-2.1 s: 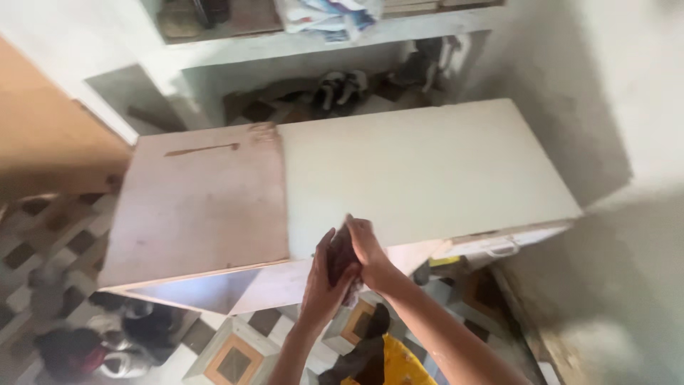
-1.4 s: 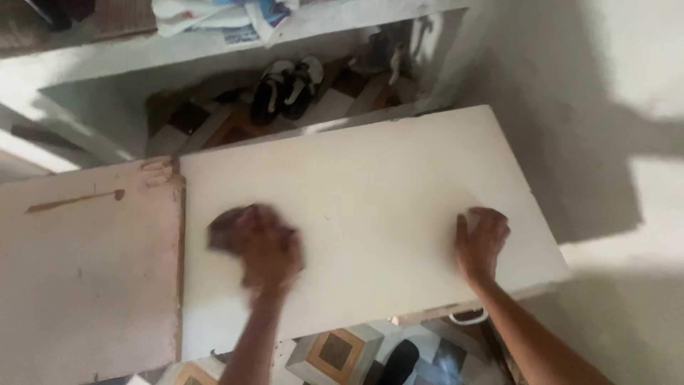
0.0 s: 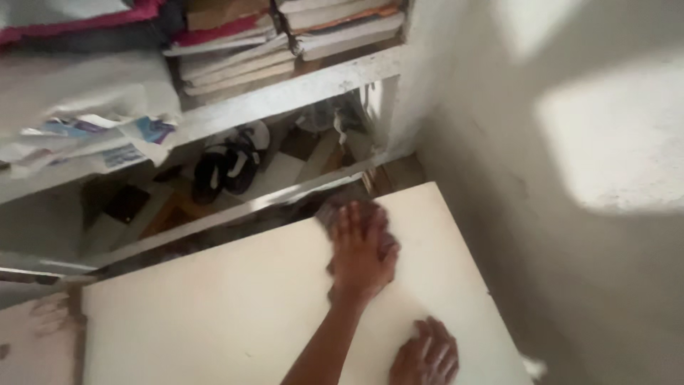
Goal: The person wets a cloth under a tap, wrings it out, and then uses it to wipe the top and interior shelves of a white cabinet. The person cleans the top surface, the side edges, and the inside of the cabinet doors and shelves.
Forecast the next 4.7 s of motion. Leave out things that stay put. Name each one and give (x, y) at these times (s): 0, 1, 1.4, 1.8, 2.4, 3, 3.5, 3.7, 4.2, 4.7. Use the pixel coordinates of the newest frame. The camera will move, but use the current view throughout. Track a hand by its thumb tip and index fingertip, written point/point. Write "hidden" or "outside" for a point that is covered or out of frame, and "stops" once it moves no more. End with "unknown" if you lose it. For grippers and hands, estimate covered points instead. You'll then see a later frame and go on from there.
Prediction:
dark maroon checked cloth: (355, 230) (307, 337) (415, 236) (451, 251) (492, 365) outside (447, 361) (480, 338) outside outside
left hand: (397, 247)/(380, 211) (325, 358)/(329, 336) (437, 273)/(438, 224) (477, 274)/(478, 231) outside/(535, 380) outside (482, 382)/(463, 330) (518, 366)/(500, 314) outside outside
right hand: (417, 343)/(424, 327) (526, 350)/(546, 339) (527, 349)/(538, 334) (532, 351)/(546, 331) outside/(583, 374) outside/(536, 380) outside/(535, 382) outside/(527, 382) outside outside

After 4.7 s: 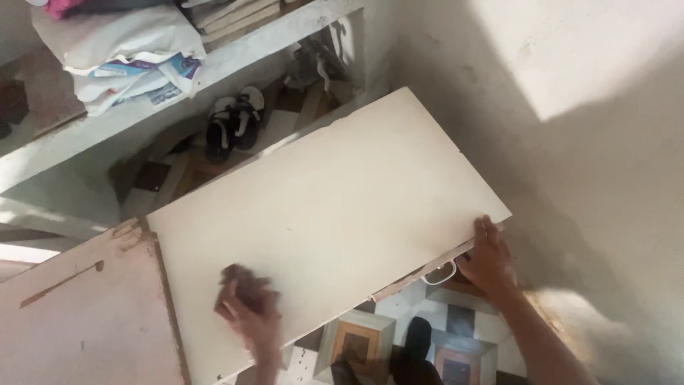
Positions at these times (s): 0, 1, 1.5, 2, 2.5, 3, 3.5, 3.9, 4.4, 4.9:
dark maroon checked cloth: (248, 291) (443, 237) (447, 211) (442, 196) (457, 193) (446, 198) (413, 267) (433, 210) (433, 204) (437, 227)
left hand: (265, 293)/(234, 282) (456, 249)/(465, 223) (448, 222)/(456, 205) (443, 205)/(446, 190) (460, 200)/(461, 192) (447, 204)/(451, 194) (418, 280)/(426, 260) (435, 219)/(436, 210) (433, 214)/(442, 199) (447, 232)/(457, 221)
right hand: (458, 260)/(481, 222) (484, 281)/(476, 227) (479, 270)/(474, 223) (475, 261)/(473, 222) (477, 263)/(474, 224) (479, 265)/(474, 226) (478, 264)/(474, 224) (489, 270)/(478, 230) (480, 264)/(477, 222) (477, 263)/(475, 220)

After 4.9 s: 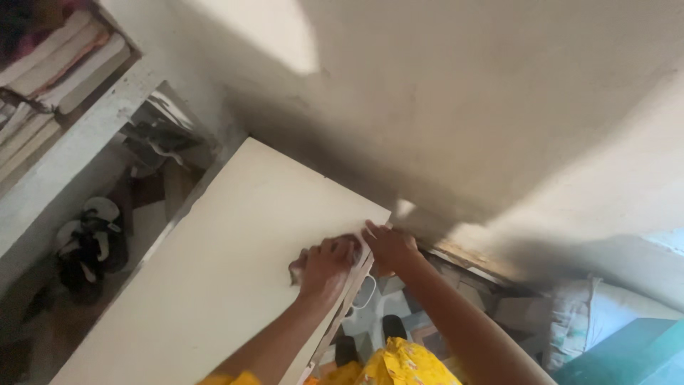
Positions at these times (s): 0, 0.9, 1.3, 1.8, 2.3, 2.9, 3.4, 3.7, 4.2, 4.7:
dark maroon checked cloth: (331, 257) (343, 218) (327, 276) (368, 219) (331, 218) (316, 189) (337, 201) (303, 187) (283, 179) (303, 195)
left hand: (342, 257)/(346, 241) (343, 225)/(354, 207) (323, 289)/(340, 270) (380, 226)/(388, 209) (325, 232)/(337, 209) (330, 193)/(325, 180) (341, 207)/(346, 191) (309, 201)/(297, 187) (292, 182)/(284, 167) (311, 204)/(316, 177)
right hand: (383, 265)/(363, 228) (354, 312)/(355, 261) (387, 262)/(392, 251) (376, 257)/(395, 238) (371, 252)/(385, 226) (374, 253)/(397, 210) (374, 254)/(400, 206) (377, 255)/(399, 211) (335, 245)/(341, 190) (337, 254)/(334, 201)

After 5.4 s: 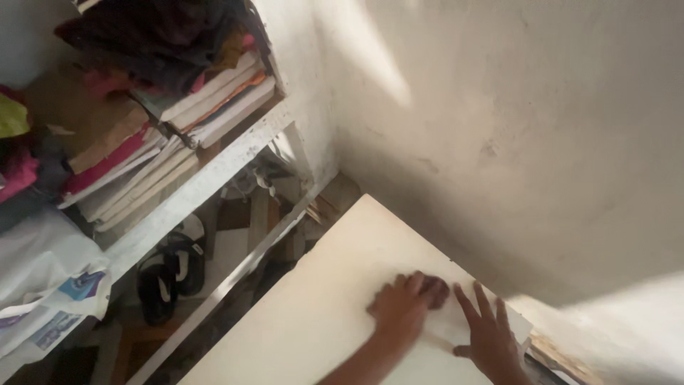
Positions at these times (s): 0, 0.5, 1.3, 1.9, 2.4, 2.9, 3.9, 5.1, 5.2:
dark maroon checked cloth: (419, 293) (354, 211) (356, 216) (354, 208) (356, 209) (382, 278) outside outside outside
left hand: (422, 307)/(426, 276) (380, 215)/(360, 195) (364, 218)/(366, 207) (364, 212)/(361, 197) (366, 209)/(363, 197) (380, 293)/(381, 277) outside outside outside
right hand: (455, 356)/(455, 284) (453, 355)/(456, 287) (451, 356)/(454, 289) (451, 363)/(455, 289) (450, 358)/(456, 283) (450, 349)/(458, 287) outside outside outside

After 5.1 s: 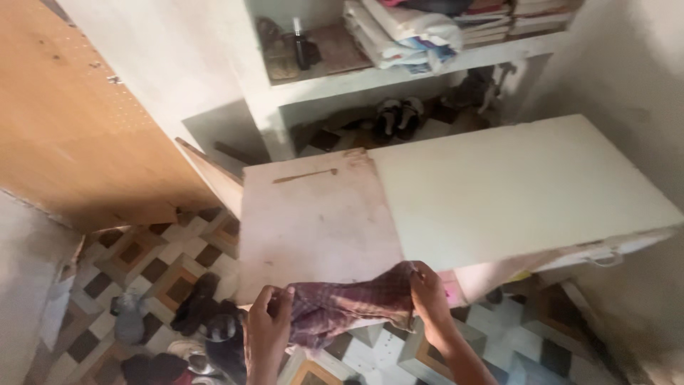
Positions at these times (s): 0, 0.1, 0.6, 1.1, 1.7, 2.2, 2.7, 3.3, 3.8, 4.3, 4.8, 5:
dark maroon checked cloth: (347, 305) (332, 299) (309, 249) (310, 198) (326, 232) (299, 199) (344, 214) (295, 227) (338, 209) (379, 233) (407, 199) (430, 158)
left hand: (291, 289)/(285, 305) (273, 279)/(268, 284) (290, 244)/(268, 231) (297, 182)/(278, 170) (321, 229)/(314, 225) (283, 185)/(270, 172) (340, 208)/(330, 198) (277, 220)/(262, 205) (327, 197)/(314, 184) (383, 246)/(367, 233) (406, 195)/(396, 180) (428, 149)/(413, 137)
right hand: (416, 275)/(403, 270) (400, 267)/(390, 268) (318, 253)/(328, 226) (309, 188)/(316, 165) (322, 234)/(334, 209) (291, 190)/(292, 172) (345, 214)/(354, 190) (284, 221)/(283, 198) (335, 202)/(334, 185) (386, 243)/(387, 226) (408, 193)/(406, 174) (430, 155)/(430, 135)

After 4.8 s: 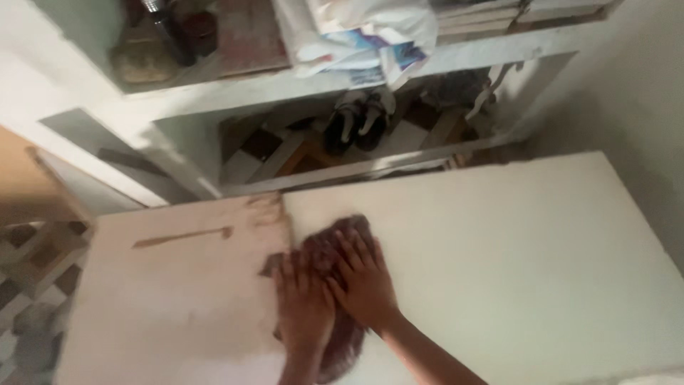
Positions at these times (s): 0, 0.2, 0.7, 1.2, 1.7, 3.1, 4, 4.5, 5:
dark maroon checked cloth: (326, 287) (372, 214) (465, 290) (376, 238) (532, 260) (627, 285) (383, 360) (374, 374) (377, 373)
left hand: (324, 281)/(314, 253) (369, 202)/(351, 179) (462, 286)/(454, 255) (375, 237)/(354, 217) (531, 250)/(520, 222) (633, 276)/(627, 247) outside/(365, 343) outside/(358, 362) (352, 382)/(360, 370)
right hand: (329, 275)/(332, 241) (374, 206)/(379, 173) (464, 284)/(477, 251) (383, 231)/(391, 197) (535, 249)/(557, 220) (633, 277)/(670, 263) (386, 381)/(419, 340) outside/(406, 359) outside/(401, 375)

